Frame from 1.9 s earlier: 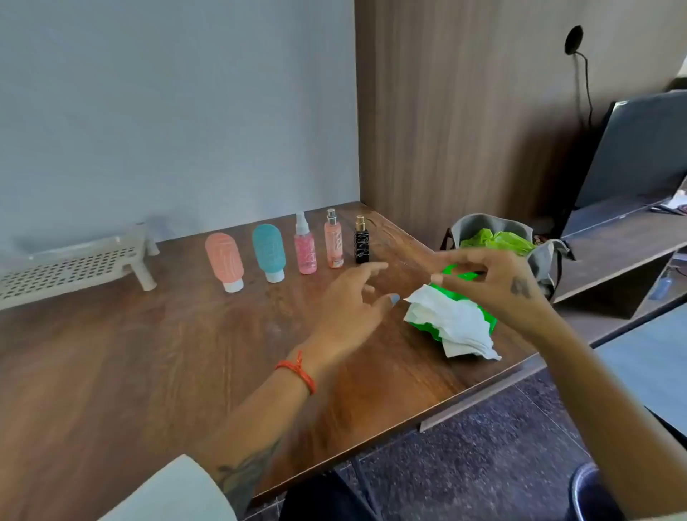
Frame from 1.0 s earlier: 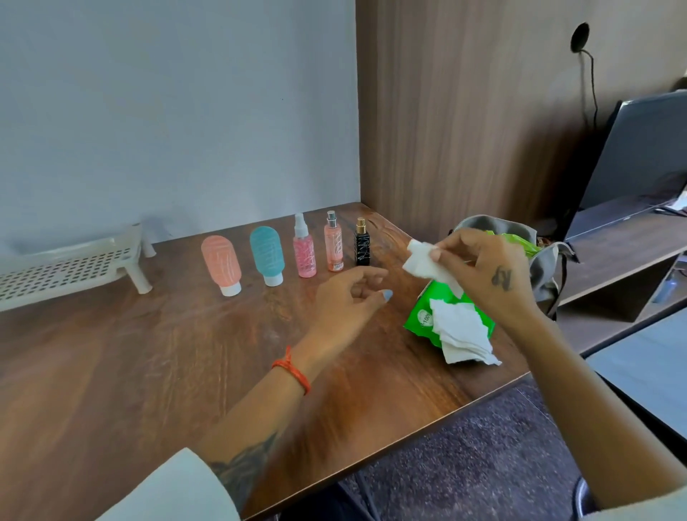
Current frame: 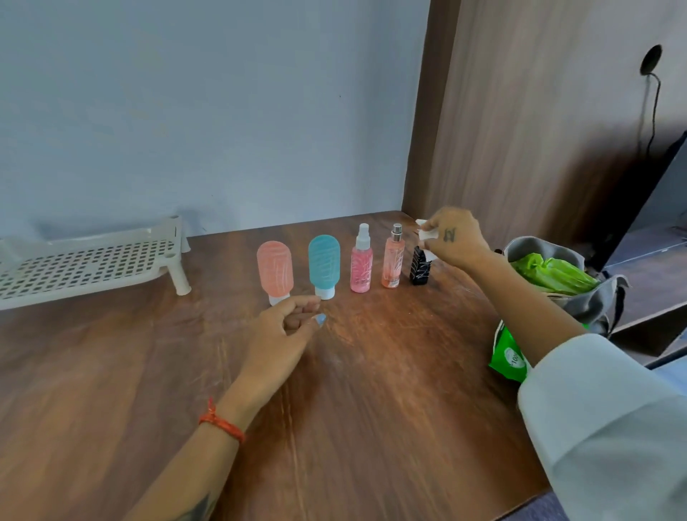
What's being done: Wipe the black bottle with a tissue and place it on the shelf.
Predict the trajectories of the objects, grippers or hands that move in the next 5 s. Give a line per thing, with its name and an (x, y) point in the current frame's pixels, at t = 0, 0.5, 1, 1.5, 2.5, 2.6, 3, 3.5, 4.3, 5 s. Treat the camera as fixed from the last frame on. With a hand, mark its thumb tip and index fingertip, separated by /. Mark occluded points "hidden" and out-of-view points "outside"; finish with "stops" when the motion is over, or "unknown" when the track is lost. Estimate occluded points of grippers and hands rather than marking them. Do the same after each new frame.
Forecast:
black perfume bottle with gold top: (420, 265) (425, 265) (292, 319) (278, 320) (276, 319) (276, 320) (275, 321) (274, 321) stops
white tissue: (427, 237) (432, 240) (298, 286) (290, 299) (295, 299) (288, 300) (285, 305) (278, 304) (280, 303) (270, 312)
left hand: (321, 317)/(321, 297) (313, 310)/(315, 292) (290, 294)/(285, 275) (279, 297)/(278, 269) (270, 288)/(264, 276) stops
right hand: (423, 239)/(425, 229) (432, 234)/(431, 237) (292, 280)/(290, 282) (282, 289)/(281, 278) (294, 291)/(296, 275) (286, 296)/(286, 283) (286, 299)/(281, 292) (290, 301)/(279, 296) (289, 305)/(282, 303) (274, 322)/(267, 312)

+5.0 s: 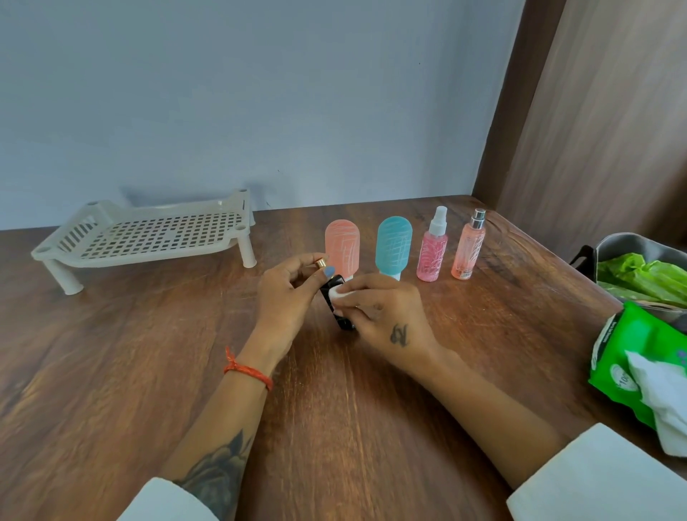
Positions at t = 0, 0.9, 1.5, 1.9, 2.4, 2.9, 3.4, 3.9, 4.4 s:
black perfume bottle with gold top: (336, 301) (340, 301) (337, 299) (341, 300) (344, 303) stops
white tissue: (339, 294) (362, 289) (355, 302) (368, 292) (371, 280) (357, 280) (350, 287) (352, 292) (344, 297)
right hand: (341, 304)/(335, 293) (352, 295)/(356, 283) (350, 308)/(349, 297) (360, 295)/(362, 290) (361, 284)/(363, 276) (356, 282)/(351, 271) (350, 289)/(345, 278) (346, 292)/(347, 283) (343, 299)/(338, 287)

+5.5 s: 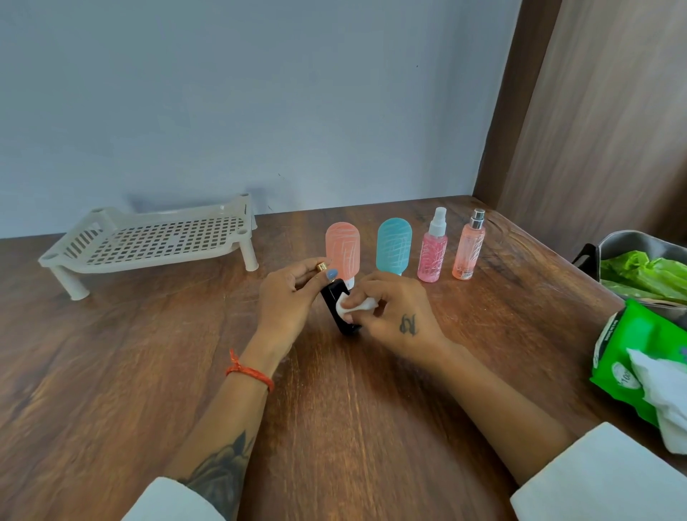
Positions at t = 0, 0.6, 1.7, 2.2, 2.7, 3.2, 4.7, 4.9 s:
white tissue: (353, 306) (361, 315) (357, 282) (357, 285) (354, 293) (350, 298) (348, 320) (356, 326)
left hand: (334, 271)/(333, 258) (333, 270)/(333, 256) (339, 272)/(345, 257) (337, 272)/(347, 254) (341, 276)/(344, 253) (338, 272)/(336, 259) (329, 270)/(330, 257) (329, 268)/(330, 255)
right hand: (348, 312)/(346, 304) (355, 322)/(349, 315) (357, 283)/(351, 272) (355, 286)/(350, 278) (346, 292)/(347, 285) (345, 303)/(344, 289) (347, 327)/(341, 323) (355, 332)/(347, 333)

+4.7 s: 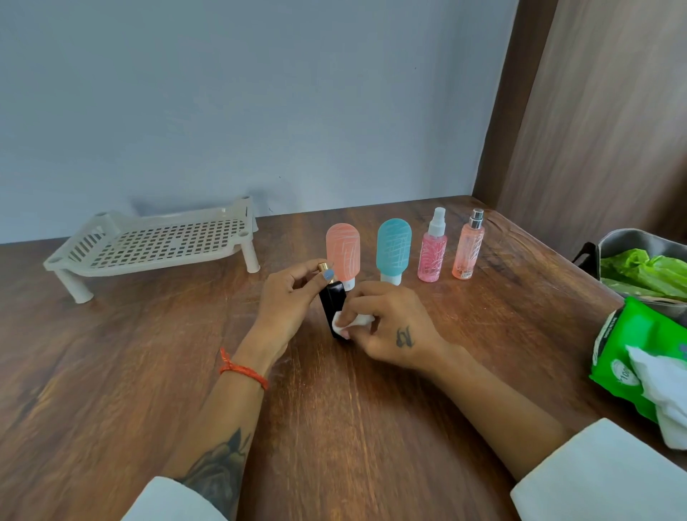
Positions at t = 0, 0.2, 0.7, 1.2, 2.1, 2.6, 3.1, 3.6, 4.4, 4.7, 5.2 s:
white tissue: (349, 320) (357, 325) (351, 332) (363, 299) (365, 281) (363, 287) (353, 297) (348, 306) (361, 302) (348, 317) (351, 309)
left hand: (329, 271)/(331, 258) (330, 269)/(330, 256) (329, 270)/(331, 258) (329, 270)/(331, 257) (337, 275)/(349, 258) (340, 274)/(349, 259) (337, 271)/(342, 252) (338, 273)/(341, 253) (331, 271)/(336, 254) stops
right hand: (348, 327)/(342, 323) (356, 332)/(348, 333) (350, 338)/(345, 337) (355, 306)/(355, 296) (361, 281)/(356, 271) (356, 289)/(352, 278) (346, 301)/(343, 292) (344, 311)/(335, 300) (353, 307)/(352, 298) (342, 328)/(339, 319) (342, 318)/(340, 307)

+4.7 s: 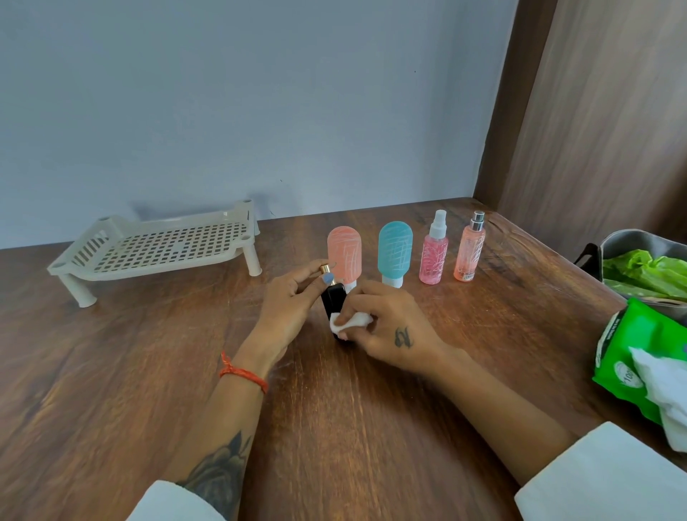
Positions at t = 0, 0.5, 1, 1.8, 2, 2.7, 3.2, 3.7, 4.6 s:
black perfume bottle with gold top: (335, 307) (338, 310) (341, 312) (340, 315) (341, 316) (327, 294) (325, 278) (334, 303) (335, 308)
white tissue: (350, 320) (353, 312) (371, 288) (354, 293) (357, 292) (353, 323) (348, 315) (365, 287) (347, 283)
left hand: (331, 274)/(335, 256) (331, 274)/(336, 258) (335, 275)/(341, 260) (334, 279)/(344, 260) (338, 282)/(346, 258) (311, 266)/(316, 248) (304, 255)/(306, 235) (330, 280)/(339, 257) (347, 294)/(342, 253)
right hand: (344, 331)/(341, 322) (343, 322)/(341, 310) (361, 293)/(361, 283) (347, 295)/(343, 285) (347, 295)/(346, 286) (350, 319)/(354, 314) (351, 312)/(337, 315) (366, 282)/(359, 279) (342, 286)/(344, 279)

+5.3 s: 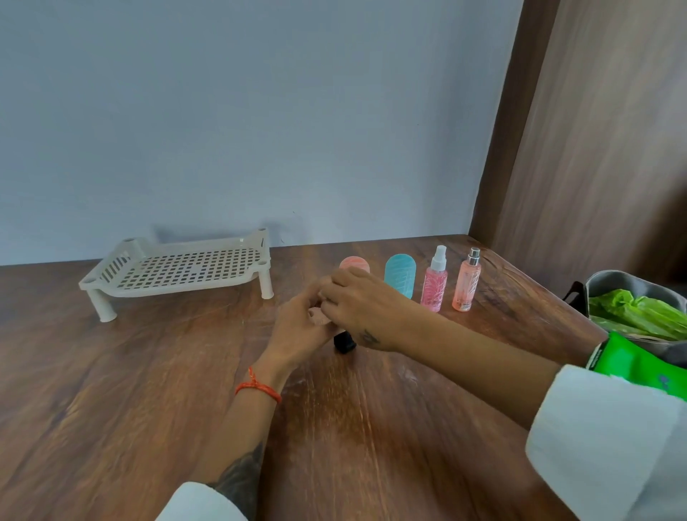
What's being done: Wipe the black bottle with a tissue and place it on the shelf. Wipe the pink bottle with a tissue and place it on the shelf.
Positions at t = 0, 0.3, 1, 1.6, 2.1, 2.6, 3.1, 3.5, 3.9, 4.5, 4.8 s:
black perfume bottle with gold top: (343, 335) (346, 330) (345, 328) (346, 328) (344, 328) (331, 322) (255, 225) (245, 241) (249, 245) (256, 244) (261, 243)
white tissue: hidden hidden (374, 298) (380, 340) (391, 345) stops
left hand: (347, 318)/(343, 287) (352, 322)/(339, 281) (353, 321)/(337, 272) (341, 303)/(342, 278) (324, 286)/(327, 275) (299, 270)/(305, 262) (227, 219)/(233, 216) (230, 238)/(234, 236) (230, 236)/(234, 234) (299, 197)/(295, 180) (410, 227)/(404, 202)
right hand: (341, 317)/(328, 307) (328, 284)/(339, 296) (375, 293)/(376, 290) (367, 331)/(374, 321) (340, 301)/(335, 289) (328, 292)/(322, 285) (260, 200)/(256, 193) (245, 219)/(242, 215) (245, 227)/(244, 218) (299, 194)/(307, 175) (407, 212)/(413, 195)

